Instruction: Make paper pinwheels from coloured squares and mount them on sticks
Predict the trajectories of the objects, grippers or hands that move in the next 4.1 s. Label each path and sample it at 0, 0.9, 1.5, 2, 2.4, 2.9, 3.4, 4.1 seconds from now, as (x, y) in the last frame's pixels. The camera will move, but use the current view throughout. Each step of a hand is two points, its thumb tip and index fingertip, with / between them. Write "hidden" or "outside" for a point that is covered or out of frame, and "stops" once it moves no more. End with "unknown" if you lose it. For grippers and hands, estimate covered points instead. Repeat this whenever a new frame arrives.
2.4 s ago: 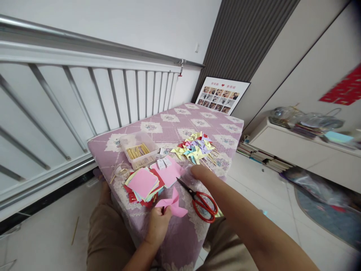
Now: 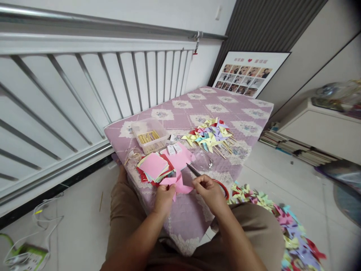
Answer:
right hand: (193, 181)/(195, 185) (183, 189)/(181, 193) (182, 189)/(181, 193) (182, 189)/(182, 194) (182, 189)/(183, 194) (182, 189)/(185, 181) (180, 190)/(179, 190) (180, 191)/(181, 192)

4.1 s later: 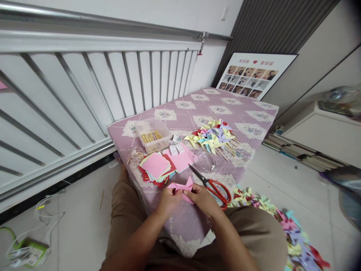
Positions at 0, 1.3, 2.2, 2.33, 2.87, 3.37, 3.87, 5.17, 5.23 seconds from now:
right hand: (182, 192)/(183, 193) (184, 193)/(183, 193) (189, 188)/(187, 192) (195, 185)/(192, 191) (197, 187)/(192, 190) (191, 186)/(187, 187) unknown

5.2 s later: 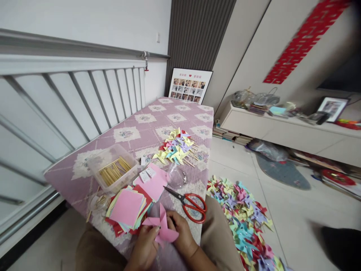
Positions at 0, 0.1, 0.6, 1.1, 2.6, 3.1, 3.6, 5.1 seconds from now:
pink paper pinwheel: (162, 227) (162, 225) (163, 223) (167, 233) hidden hidden (163, 226) hidden
small bunch of wooden sticks: hidden hidden hidden hidden hidden hidden (111, 154) (149, 221)
left hand: (160, 224)/(159, 221) (161, 223)/(159, 218) (161, 222)/(160, 219) (164, 237)/(164, 228) unknown
right hand: (167, 216)/(163, 221) (167, 217)/(164, 221) (167, 215)/(167, 219) (166, 210)/(166, 213) unknown

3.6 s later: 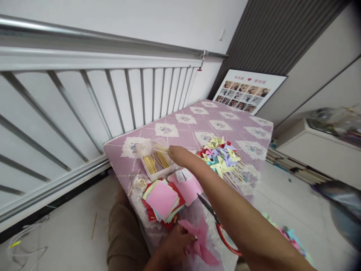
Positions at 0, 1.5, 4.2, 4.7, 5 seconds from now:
pink paper pinwheel: (199, 239) hidden (217, 247) (236, 270) outside
small bunch of wooden sticks: (161, 149) (181, 224) hidden (203, 222) (203, 222)
single wooden stick: hidden hidden (242, 263) (253, 268) outside
right hand: (166, 153)/(168, 155) (193, 222)/(188, 213) (238, 251)/(230, 247) outside outside

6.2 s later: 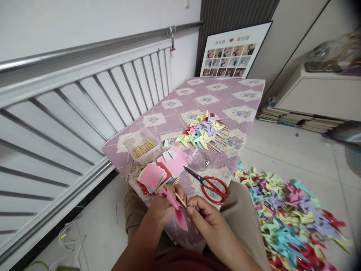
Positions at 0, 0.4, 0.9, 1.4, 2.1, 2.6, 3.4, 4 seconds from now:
pink paper pinwheel: (175, 206) (177, 207) (176, 206) (175, 206) (176, 206) (178, 203) (181, 189) (184, 191)
left hand: (174, 201)/(172, 202) (175, 202)/(173, 204) (175, 200)/(171, 203) (173, 201)/(172, 204) (172, 199)/(170, 202) (174, 197)/(172, 200) (181, 187)/(180, 182) (182, 187)/(183, 194)
right hand: (187, 204)/(190, 215) (185, 204)/(187, 214) (184, 204)/(187, 214) (183, 205)/(187, 216) (183, 206)/(186, 216) (183, 205)/(187, 216) (185, 197)/(188, 207) (187, 197)/(187, 203)

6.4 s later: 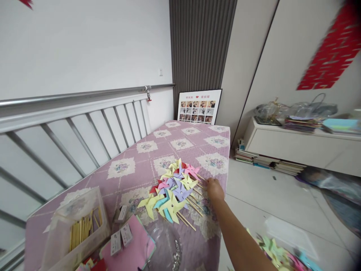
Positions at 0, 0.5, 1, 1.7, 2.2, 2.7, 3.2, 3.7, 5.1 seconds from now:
right hand: (205, 183)/(207, 182) (208, 183)/(210, 180) (204, 217)/(206, 207) outside outside outside outside outside outside

